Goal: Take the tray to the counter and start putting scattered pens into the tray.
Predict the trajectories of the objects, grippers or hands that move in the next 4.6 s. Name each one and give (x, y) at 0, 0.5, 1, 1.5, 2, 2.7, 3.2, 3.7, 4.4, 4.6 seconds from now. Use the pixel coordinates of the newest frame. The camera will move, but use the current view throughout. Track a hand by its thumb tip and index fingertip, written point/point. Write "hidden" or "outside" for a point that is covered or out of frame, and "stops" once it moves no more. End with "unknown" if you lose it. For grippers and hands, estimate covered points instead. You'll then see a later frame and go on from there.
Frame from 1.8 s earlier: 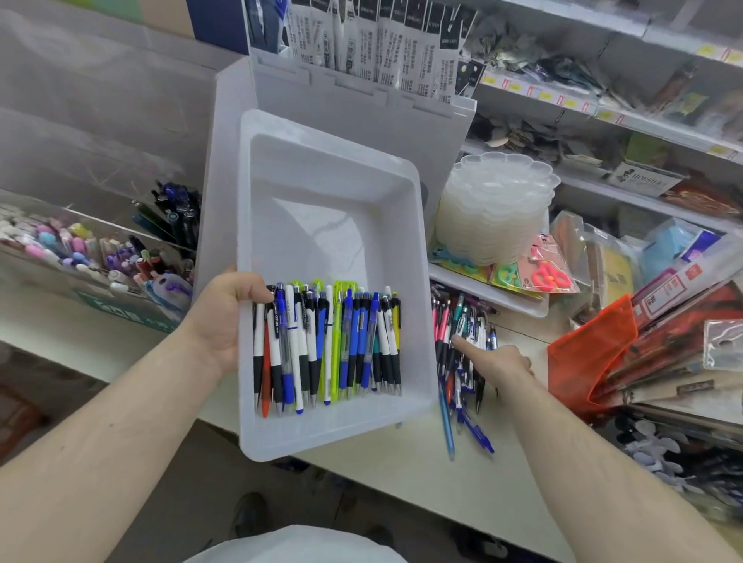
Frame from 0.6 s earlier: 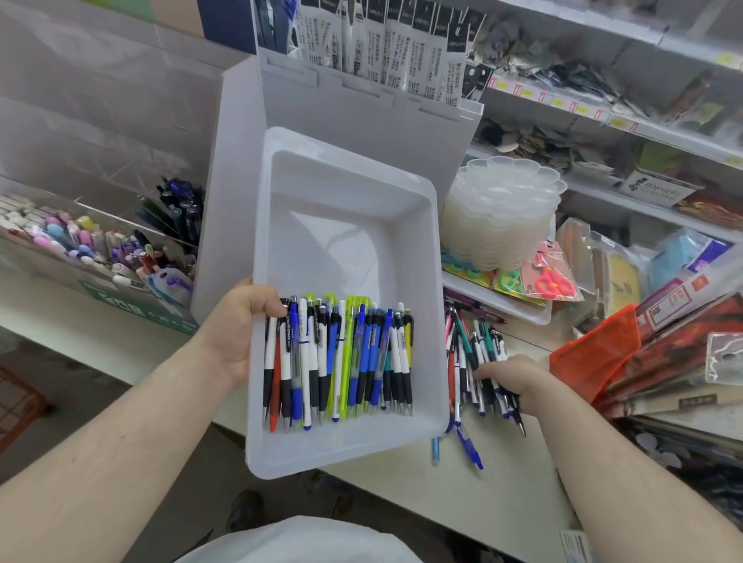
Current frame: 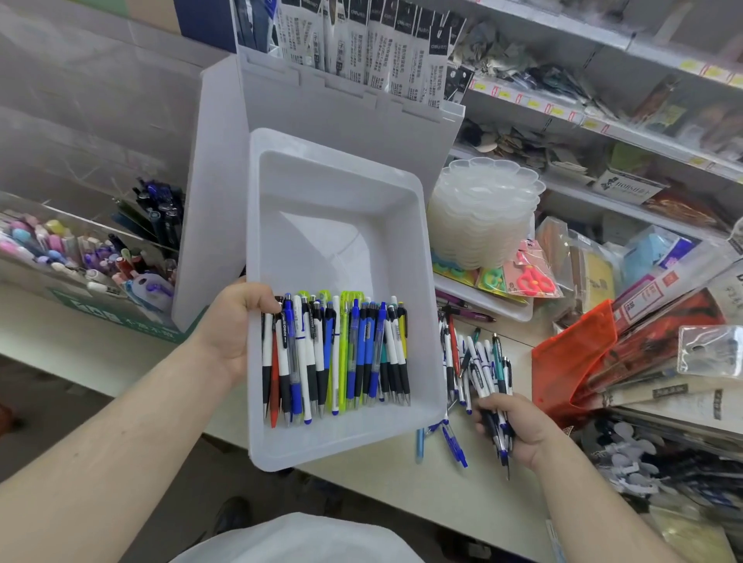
left hand: (278, 315)/(294, 294) (288, 316)/(302, 293) (295, 311)/(314, 290) (306, 304)/(317, 298) (319, 317)/(342, 309) (306, 313)/(306, 305) (312, 304)/(315, 297) (311, 310)/(313, 300) (266, 312)/(291, 304) (262, 319)/(279, 306)
right hand: (478, 408)/(474, 407) (484, 351)/(484, 345) (380, 333)/(389, 323) (369, 354)/(426, 313) (352, 322)/(371, 263) (389, 327)/(406, 299) (391, 306)/(408, 286) (374, 323)/(382, 282) (503, 358)/(495, 356) (473, 365)/(489, 372)

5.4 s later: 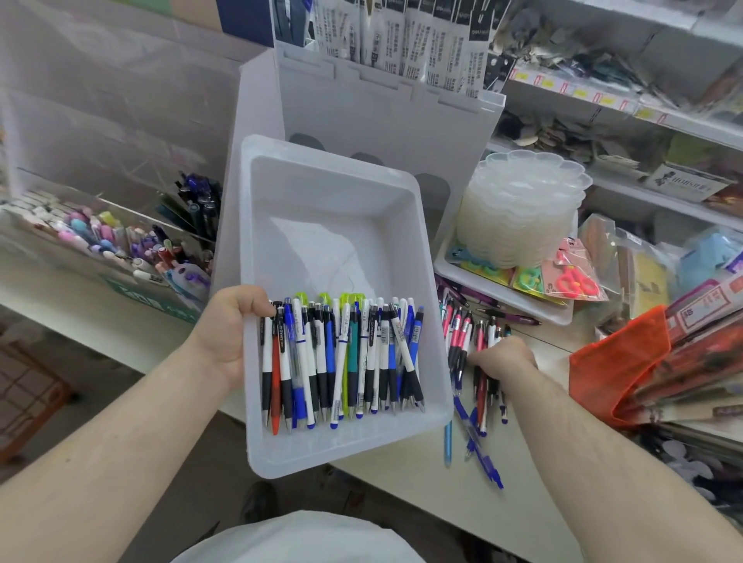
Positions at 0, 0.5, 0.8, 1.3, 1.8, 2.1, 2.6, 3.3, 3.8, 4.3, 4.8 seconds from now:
left hand: (276, 316)/(295, 316) (278, 321)/(294, 320) (277, 325)/(284, 318) (301, 311)/(313, 315) (318, 305)/(328, 295) (336, 302)/(366, 291) (341, 272)/(371, 286) (345, 264)/(377, 282) (350, 286)/(377, 292) (350, 307)/(371, 299) (288, 312)/(320, 300)
right hand: (468, 358)/(492, 362) (493, 361)/(506, 360) (512, 369)/(521, 367) (512, 384)/(509, 388) (499, 292)/(496, 281) (378, 289)/(400, 265) (330, 339)/(368, 296) (334, 329)/(343, 278) (332, 337)/(336, 290) (343, 321)/(349, 264) (518, 415)/(533, 410)

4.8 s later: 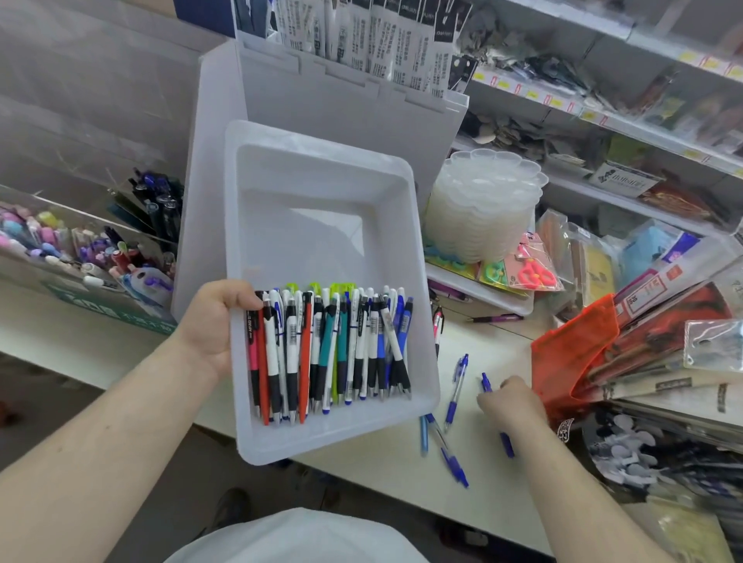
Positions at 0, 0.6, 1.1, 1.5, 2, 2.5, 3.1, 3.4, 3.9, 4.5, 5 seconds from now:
left hand: (263, 316)/(294, 301) (253, 317)/(281, 300) (249, 304)/(278, 299) (256, 306)/(281, 301) (268, 304)/(286, 292) (243, 304)/(274, 299) (250, 316)/(275, 312) (251, 320)/(278, 311) (262, 318)/(286, 303) (284, 322)/(314, 321) (294, 332)/(312, 308)
right hand: (487, 402)/(501, 396) (467, 374)/(472, 386) (419, 409)/(438, 416) (460, 423)/(467, 429) (492, 367)/(495, 366) (488, 333)/(486, 327) (495, 330)/(490, 326) (480, 336)/(482, 339) (494, 332)/(498, 334) (470, 345)/(478, 351) (520, 302)/(523, 306)

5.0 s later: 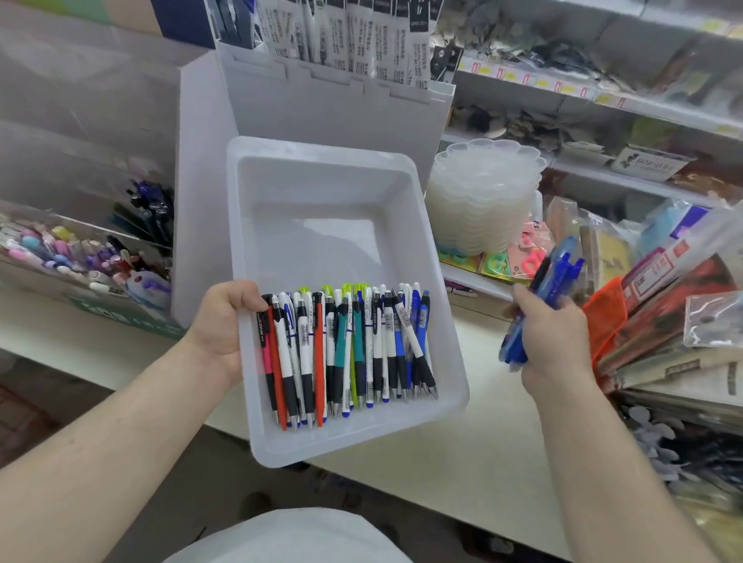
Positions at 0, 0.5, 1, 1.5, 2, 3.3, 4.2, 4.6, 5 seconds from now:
left hand: (268, 323)/(296, 302) (270, 308)/(305, 283) (272, 306)/(318, 304) (263, 298)/(293, 295) (204, 331)/(252, 306) (243, 316)/(268, 308) (293, 256)/(331, 267) (293, 258)/(332, 274) (300, 255)/(338, 274)
right hand: (513, 288)/(516, 293) (345, 331)/(373, 313) (332, 286)/(355, 254) (344, 280)/(362, 253) (434, 334)/(450, 352) (474, 384)/(474, 380) (312, 317)/(340, 294) (303, 320)/(363, 280) (319, 309)/(354, 269)

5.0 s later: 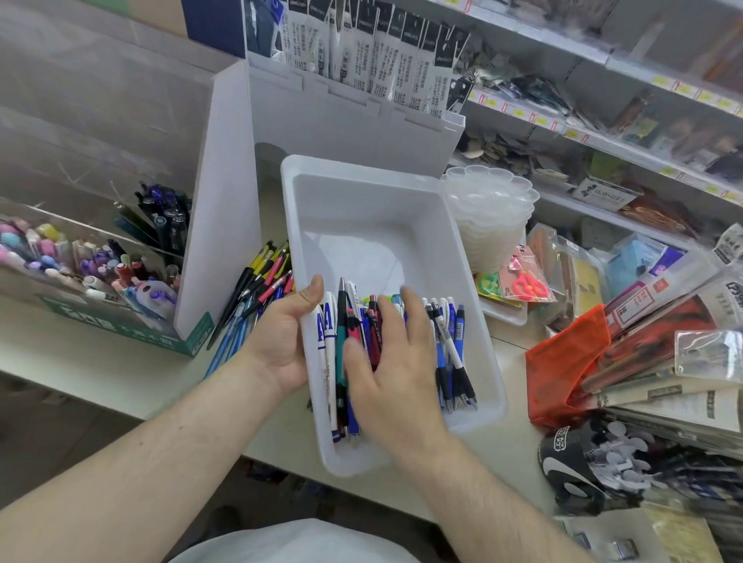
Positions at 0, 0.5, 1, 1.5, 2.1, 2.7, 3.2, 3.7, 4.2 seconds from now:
left hand: (328, 274)/(354, 292) (328, 277)/(358, 290) (324, 292)/(353, 309) (257, 323)/(285, 324) (249, 344)/(280, 342) (253, 345)/(272, 344) (254, 330)/(279, 336) (271, 349)/(285, 344) (286, 348)/(296, 341)
right hand: (351, 330)/(378, 290) (329, 322)/(334, 294) (317, 340)/(324, 296) (490, 327)/(478, 331) (414, 314)/(430, 303) (433, 319)/(438, 321) (461, 389)/(472, 387) (427, 342)/(437, 339) (472, 315)/(467, 320)

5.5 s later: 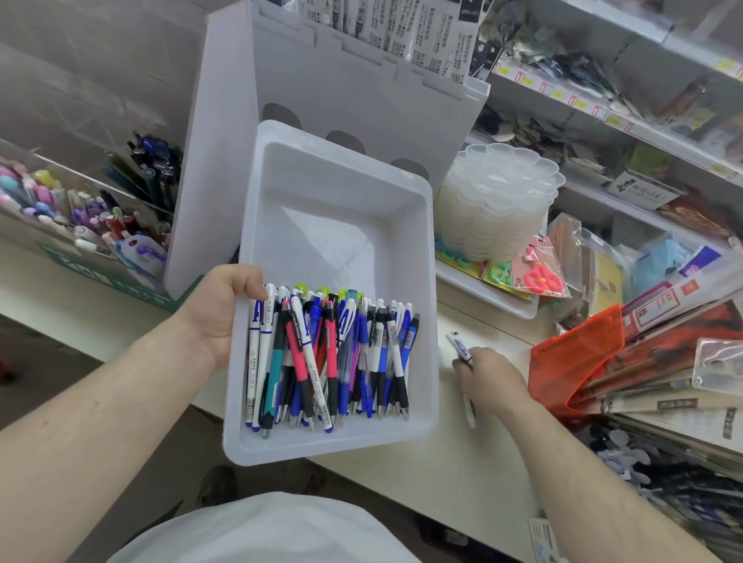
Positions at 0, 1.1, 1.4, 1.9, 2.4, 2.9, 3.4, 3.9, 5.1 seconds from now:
left hand: (267, 305)/(288, 302) (266, 309)/(292, 308) (275, 301)/(291, 297) (275, 297)/(288, 290) (281, 311)/(304, 299) (296, 306)/(313, 298) (283, 304)/(319, 309) (284, 292)/(314, 302) (284, 303)/(291, 289)
right hand: (460, 362)/(473, 375) (472, 327)/(473, 330) (416, 315)/(417, 322) (385, 353)/(420, 316) (389, 338)/(404, 289) (368, 315)/(420, 280) (343, 343)/(393, 287) (314, 348)/(346, 288) (345, 313)/(372, 267)

